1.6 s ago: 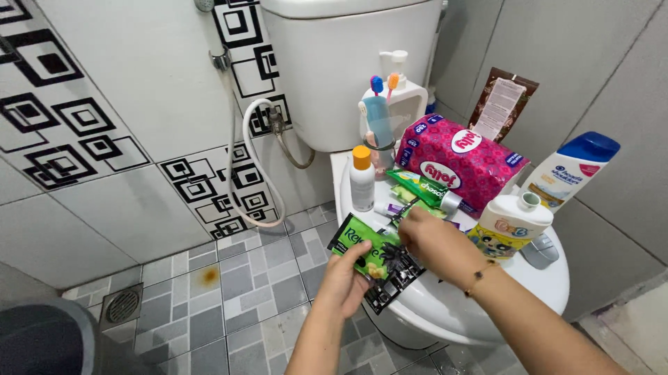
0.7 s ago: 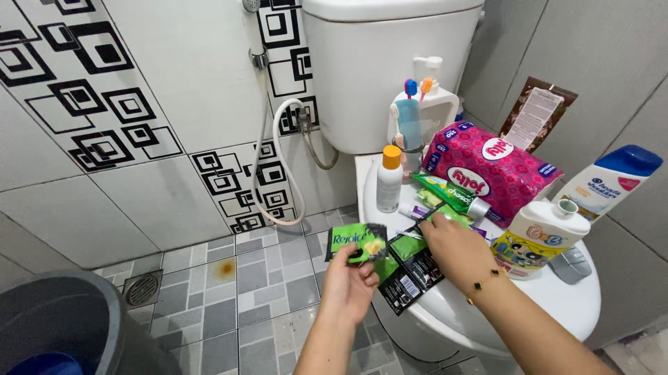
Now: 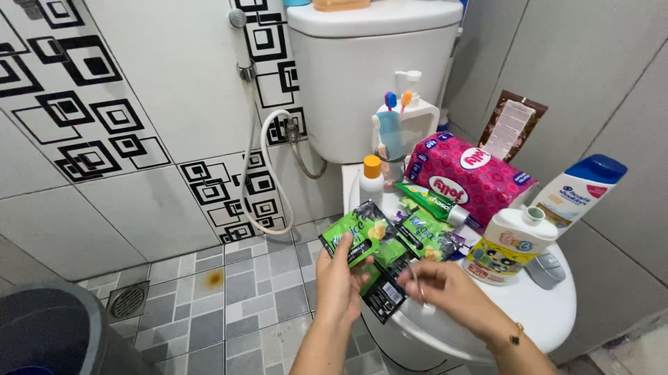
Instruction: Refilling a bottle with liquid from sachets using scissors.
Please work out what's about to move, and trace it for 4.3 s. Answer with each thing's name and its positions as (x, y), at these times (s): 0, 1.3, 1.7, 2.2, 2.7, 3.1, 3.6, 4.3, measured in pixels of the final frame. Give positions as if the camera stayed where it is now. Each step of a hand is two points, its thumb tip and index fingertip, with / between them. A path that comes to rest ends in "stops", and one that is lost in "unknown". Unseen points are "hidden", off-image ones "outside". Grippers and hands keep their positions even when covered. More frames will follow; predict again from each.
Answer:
small metal scissors: (417, 283) (420, 285) (424, 285) (427, 287) (432, 273) (425, 282) (426, 285) (433, 279)
green and black shampoo sachet: (343, 240) (375, 239) (386, 243) (395, 246) (405, 247) (401, 257) (400, 259) (406, 262)
green and black shampoo sachet: (371, 223) (412, 226) (423, 236) (432, 240) (433, 241) hidden hidden hidden
left hand: (348, 237)/(353, 234) (388, 237)/(390, 237) (399, 246)/(403, 245) (408, 261)/(408, 262) (418, 265)/(415, 272) (402, 244)/(402, 242) (403, 243)/(405, 243) (408, 250)/(411, 251)
right hand: (409, 287)/(402, 284) (414, 299)/(404, 298) (420, 298)/(410, 301) (420, 295)/(411, 299) (426, 281)/(415, 288) (419, 294)/(412, 294) (416, 288)/(410, 292) (421, 279)/(413, 288)

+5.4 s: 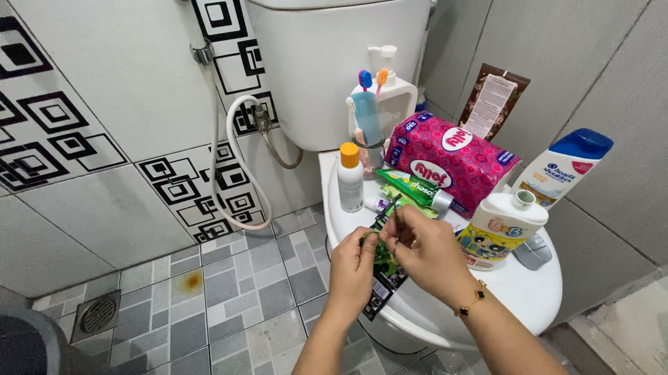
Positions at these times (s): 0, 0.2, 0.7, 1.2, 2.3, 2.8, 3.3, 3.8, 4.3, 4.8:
small metal scissors: (396, 224) (401, 224) (406, 252) (408, 258) (412, 260) (417, 257) (401, 234) (399, 225) hidden hidden
green and black shampoo sachet: (378, 250) (375, 246) (373, 244) (377, 249) (387, 256) (391, 258) (370, 244) (365, 235) (458, 175) (506, 158)
left hand: (373, 232)/(375, 241) (384, 242)/(384, 237) (373, 233)/(379, 229) (377, 236)/(382, 236) (394, 247)/(402, 249) (399, 249)/(404, 253) (362, 236)/(372, 229) (354, 227)/(365, 210) (445, 163)/(468, 151) (484, 153)/(476, 152)
right hand: (386, 239)/(395, 233) (384, 231)/(397, 228) (407, 275)/(407, 269) (405, 275)/(400, 264) (407, 276)/(417, 273) (405, 271)/(412, 266) (399, 264)/(416, 247) (400, 237)/(399, 233) (484, 172)/(452, 160) (533, 144)/(517, 135)

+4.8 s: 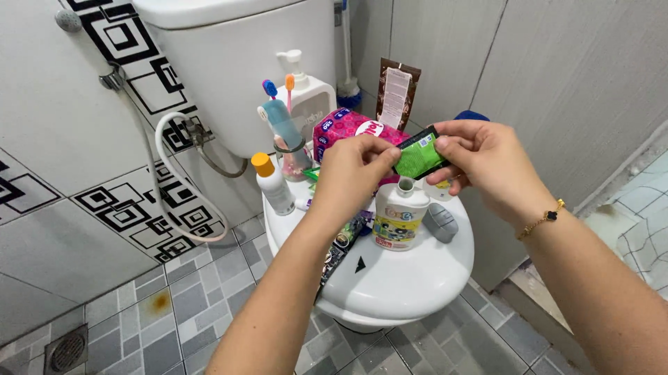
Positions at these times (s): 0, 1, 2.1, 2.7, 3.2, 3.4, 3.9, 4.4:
right hand: (440, 141)/(430, 133) (435, 143)/(433, 160) (433, 151)/(427, 149) (427, 145)/(418, 140) (421, 156)/(417, 147) (413, 164)/(412, 151) (416, 162)/(412, 152) (416, 168)/(408, 158)

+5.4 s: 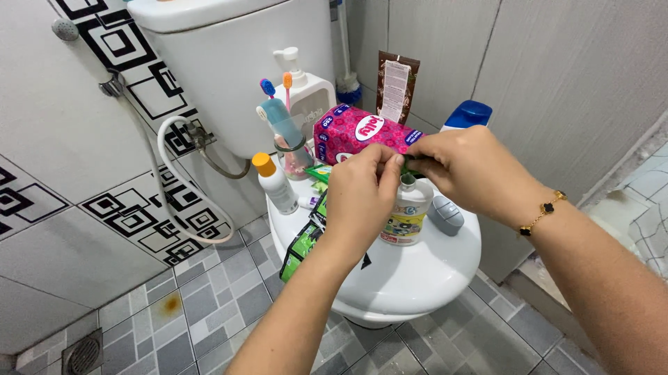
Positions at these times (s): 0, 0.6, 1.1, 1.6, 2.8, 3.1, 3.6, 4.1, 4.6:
green and black shampoo sachet: (412, 165) (411, 164) (411, 164) (412, 166) (425, 169) (489, 160) (590, 230) outside hidden
left hand: (400, 158)/(396, 163) (396, 155)/(392, 163) (396, 155)/(392, 162) (396, 156)/(392, 162) (410, 164)/(403, 169) (438, 180)/(429, 150) (571, 238)/(558, 232) outside outside
right hand: (417, 167)/(410, 156) (423, 168)/(405, 156) (418, 173)/(422, 165) (411, 172)/(423, 168) (428, 178)/(437, 173) (495, 163)/(476, 148) (586, 246)/(574, 245) outside outside

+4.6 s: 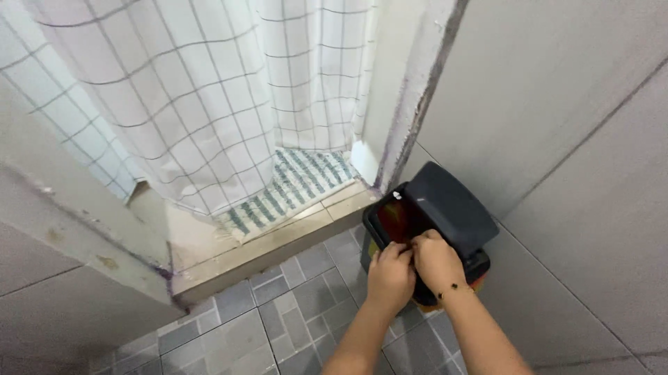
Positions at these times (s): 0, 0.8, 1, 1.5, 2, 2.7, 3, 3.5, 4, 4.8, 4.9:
left hand: (408, 264)/(410, 246) outside outside outside outside outside outside outside outside outside outside
right hand: (417, 244)/(415, 245) outside outside outside outside outside outside outside outside outside outside

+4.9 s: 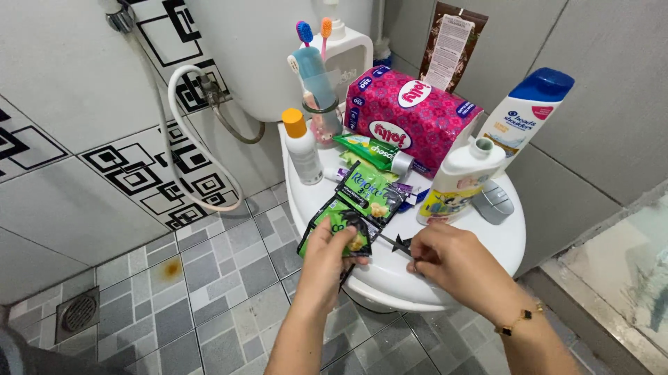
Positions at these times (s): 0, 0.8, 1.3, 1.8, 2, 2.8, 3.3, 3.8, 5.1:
small metal scissors: (405, 251) (430, 248) (431, 237) stops
green and black shampoo sachet: (351, 235) (383, 244) (490, 84) (472, 113) (473, 113) (473, 113) (469, 115) (474, 114) (466, 123)
left hand: (351, 227)/(354, 217) (385, 249)/(394, 240) (434, 94)/(457, 55) (445, 107)/(435, 119) (445, 112)/(435, 121) (451, 113)/(440, 120) (449, 115)/(438, 123) (451, 113)/(440, 120) (447, 116)/(436, 120)
right hand: (412, 268)/(419, 255) (434, 248)/(431, 244) (516, 72)/(484, 64) (490, 102)/(476, 103) (489, 102)/(476, 105) (481, 96)/(470, 99) (482, 103)/(469, 98) (484, 113)/(479, 105) (466, 106)/(466, 98)

